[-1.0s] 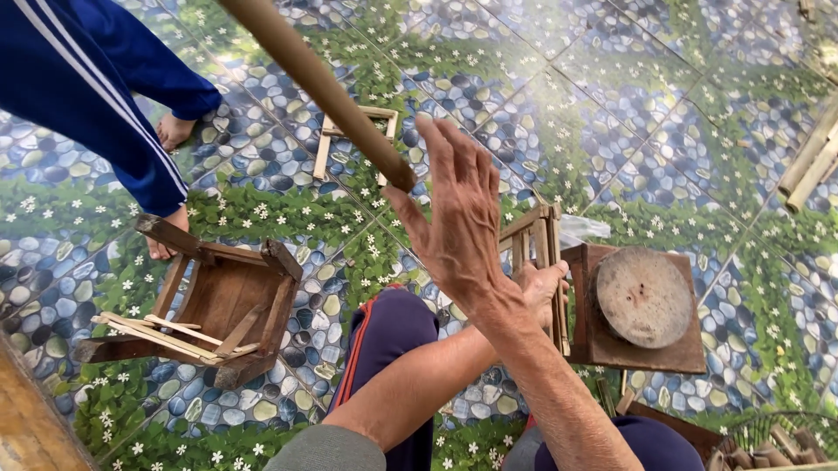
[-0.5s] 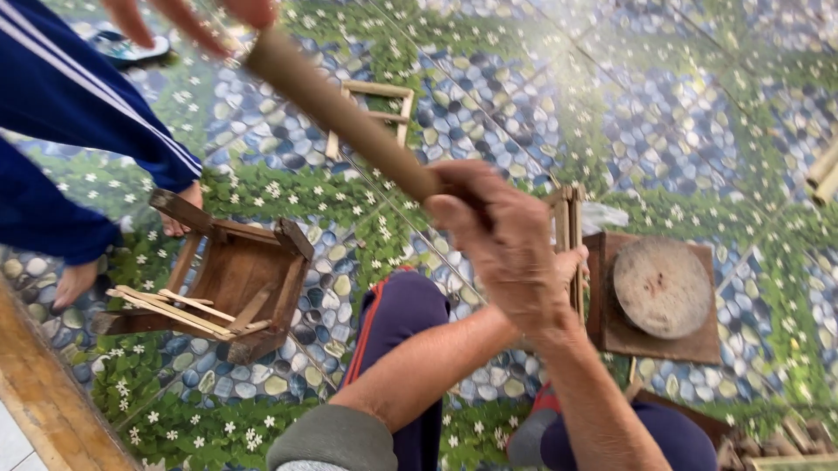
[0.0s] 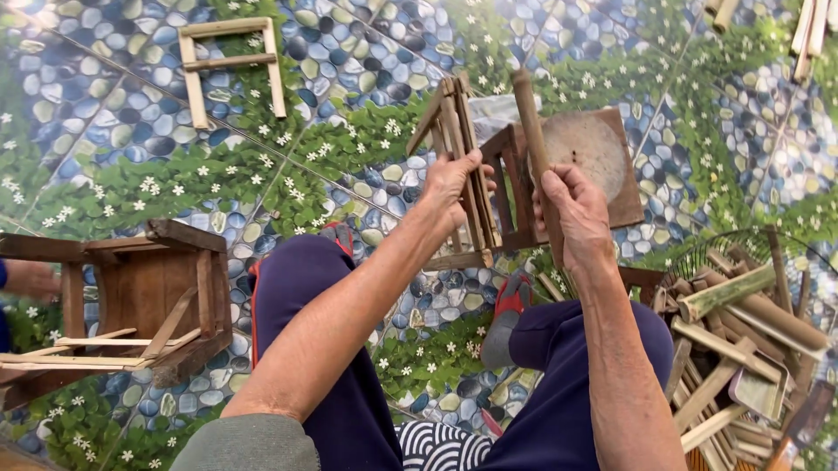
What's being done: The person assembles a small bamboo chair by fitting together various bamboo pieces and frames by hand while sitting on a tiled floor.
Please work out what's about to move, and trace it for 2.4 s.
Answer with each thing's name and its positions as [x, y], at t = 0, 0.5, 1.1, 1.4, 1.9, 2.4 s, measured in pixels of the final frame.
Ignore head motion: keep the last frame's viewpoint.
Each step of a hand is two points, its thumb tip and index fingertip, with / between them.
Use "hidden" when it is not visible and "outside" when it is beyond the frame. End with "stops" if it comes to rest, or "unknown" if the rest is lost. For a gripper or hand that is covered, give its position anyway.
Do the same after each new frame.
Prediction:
round bamboo stick: [541, 167] [525, 167] [521, 174] [539, 176] [516, 183] [498, 181]
slatted bamboo chair frame: [473, 164] [481, 168] [495, 173] [507, 179] [491, 191] [480, 192]
bamboo chair leg frame: [453, 164] [463, 170] [466, 180] [450, 178] [440, 167] [434, 156]
left hand: [477, 149]/[465, 152] [490, 156]/[477, 157] [489, 163]/[480, 162] [469, 171]/[461, 165] [455, 159]/[447, 146] [452, 148]/[443, 137]
right hand: [546, 172]/[541, 175] [515, 172]/[518, 171] [499, 187]/[506, 172] [516, 186]/[521, 171] [500, 197]/[505, 184] [483, 198]/[491, 185]

